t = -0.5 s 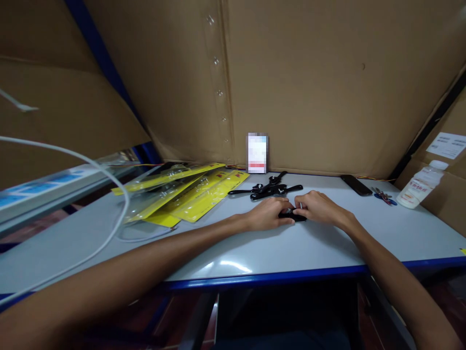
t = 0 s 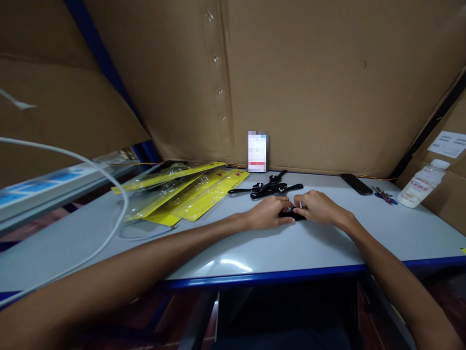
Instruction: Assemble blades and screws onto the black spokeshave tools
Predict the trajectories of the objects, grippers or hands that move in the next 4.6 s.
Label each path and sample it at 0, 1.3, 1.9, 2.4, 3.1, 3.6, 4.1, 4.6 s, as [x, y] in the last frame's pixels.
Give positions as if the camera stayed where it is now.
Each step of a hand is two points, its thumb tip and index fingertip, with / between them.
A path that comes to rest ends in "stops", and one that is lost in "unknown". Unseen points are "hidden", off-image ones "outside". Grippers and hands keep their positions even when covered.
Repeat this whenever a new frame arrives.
black spokeshave: [293, 214] [292, 214] [293, 213] [292, 213] [291, 211] [303, 208] [322, 214] [322, 205]
black spokeshave: [258, 189] [258, 189] [258, 189] [258, 189] [256, 189] [278, 195] [290, 196] [299, 191]
black spokeshave: [277, 190] [277, 190] [277, 190] [277, 190] [279, 189] [297, 200] [314, 201] [318, 196]
black spokeshave: [276, 179] [276, 179] [276, 179] [276, 179] [276, 179] [287, 184] [304, 186] [314, 186]
left hand: [295, 220]/[289, 216] [294, 221]/[289, 215] [295, 221]/[290, 216] [294, 219]/[288, 215] [278, 189]/[272, 180] [300, 211]/[293, 192] [319, 220]/[308, 196] [320, 205]/[312, 192]
right hand: [298, 210]/[298, 211] [298, 209]/[293, 206] [299, 213]/[299, 210] [297, 210]/[301, 211] [297, 214]/[295, 207] [306, 212]/[300, 197] [300, 184]/[299, 184] [312, 177]/[312, 183]

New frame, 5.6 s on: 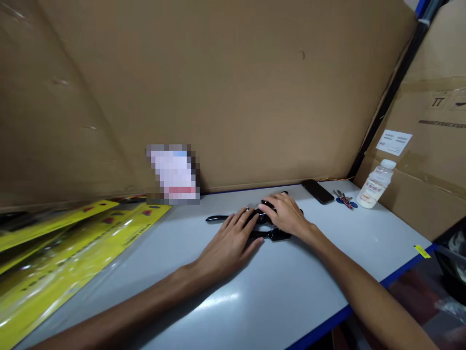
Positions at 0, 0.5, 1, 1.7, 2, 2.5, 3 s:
black spokeshave: [277, 234] [265, 233] [278, 229] stops
left hand: [261, 237]/[261, 215] [255, 244]/[260, 223] [255, 244]/[265, 218] [262, 250]/[264, 223] [260, 248]/[262, 224] [263, 250]/[263, 220] [267, 250]/[265, 210]
right hand: [259, 206]/[262, 203] [249, 217]/[253, 202] [251, 235]/[251, 214] [268, 240]/[257, 225] [264, 243]/[256, 226] [268, 236]/[255, 218] [265, 229]/[256, 207]

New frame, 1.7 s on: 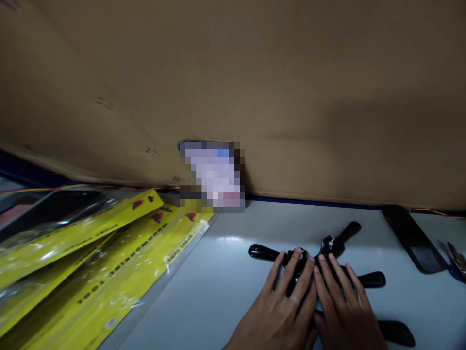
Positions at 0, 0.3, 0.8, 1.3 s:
left hand: [313, 319]/[322, 275] [311, 317]/[319, 277] [316, 325]/[322, 270] [321, 325]/[329, 263]
right hand: [322, 300]/[311, 270] [317, 306]/[309, 273] [325, 302]/[312, 270] [322, 284]/[317, 253]

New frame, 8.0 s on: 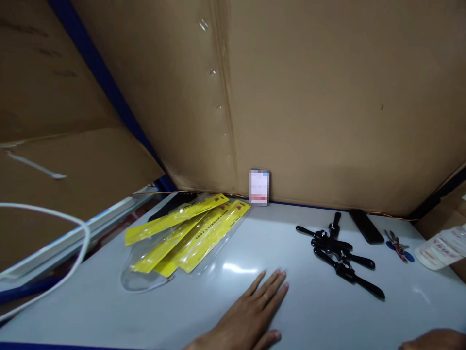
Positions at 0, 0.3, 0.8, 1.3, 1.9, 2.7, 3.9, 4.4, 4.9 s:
black spokeshave: [322, 238] [322, 238] [322, 238] [322, 238] [322, 238] [322, 238] [293, 241] [287, 253] [286, 256]
left hand: [275, 334]/[293, 291] [294, 313]/[303, 265] [339, 274]/[343, 243] [337, 264]/[332, 250] [333, 265]/[329, 252] [331, 259]/[328, 251] [279, 242]/[284, 242] [282, 262]/[283, 258] unknown

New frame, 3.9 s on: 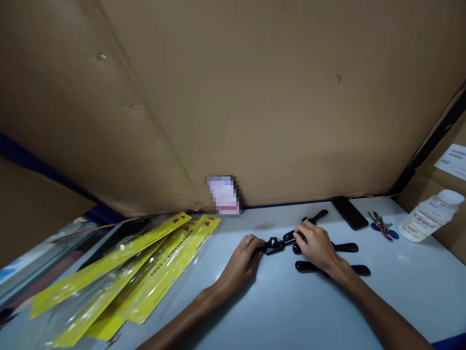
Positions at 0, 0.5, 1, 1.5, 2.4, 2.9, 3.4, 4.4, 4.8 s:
black spokeshave: [274, 245] [270, 260] [271, 263] [271, 267] stops
left hand: [259, 249]/[266, 248] [266, 270]/[266, 265] unknown
right hand: [296, 233]/[296, 237] [271, 261]/[271, 257] [272, 260]/[276, 258] [269, 266]/[272, 263] [276, 262]/[275, 267] [275, 268]/[271, 274] [275, 264]/[272, 267] [274, 266]/[270, 266] [271, 267]/[269, 265]

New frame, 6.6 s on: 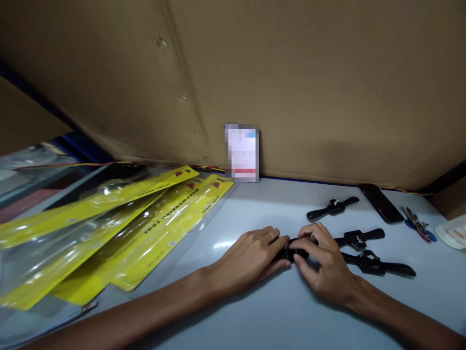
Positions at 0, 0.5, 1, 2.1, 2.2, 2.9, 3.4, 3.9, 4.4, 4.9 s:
black spokeshave: [371, 264] [371, 264] [371, 264] [368, 275] [370, 279] [394, 301] [395, 295] stops
black spokeshave: [291, 251] [292, 249] [292, 249] [295, 262] [296, 268] [274, 214] [275, 206] stops
black spokeshave: [355, 238] [355, 238] [355, 238] [355, 251] [355, 258] [368, 279] [370, 303] stops
black spokeshave: [336, 207] [336, 207] [336, 207] [336, 207] [336, 207] [335, 208] [342, 206] [339, 196] [284, 268] [291, 256]
left hand: [290, 259]/[287, 249] [290, 260]/[286, 249] [288, 260]/[286, 247] [287, 269]/[299, 251] [286, 273]/[300, 255] [270, 222]/[271, 208] [266, 219]/[271, 214] [265, 220]/[273, 214] [256, 220]/[272, 211] [265, 226]/[282, 223]
right hand: [297, 251]/[290, 251] [292, 251]/[291, 249] [298, 243]/[295, 246] [308, 222]/[313, 234] [315, 217]/[318, 229] [321, 216]/[316, 205] [334, 210]/[328, 205] [336, 203]/[324, 195] [282, 275]/[268, 271] [302, 247]/[298, 250]

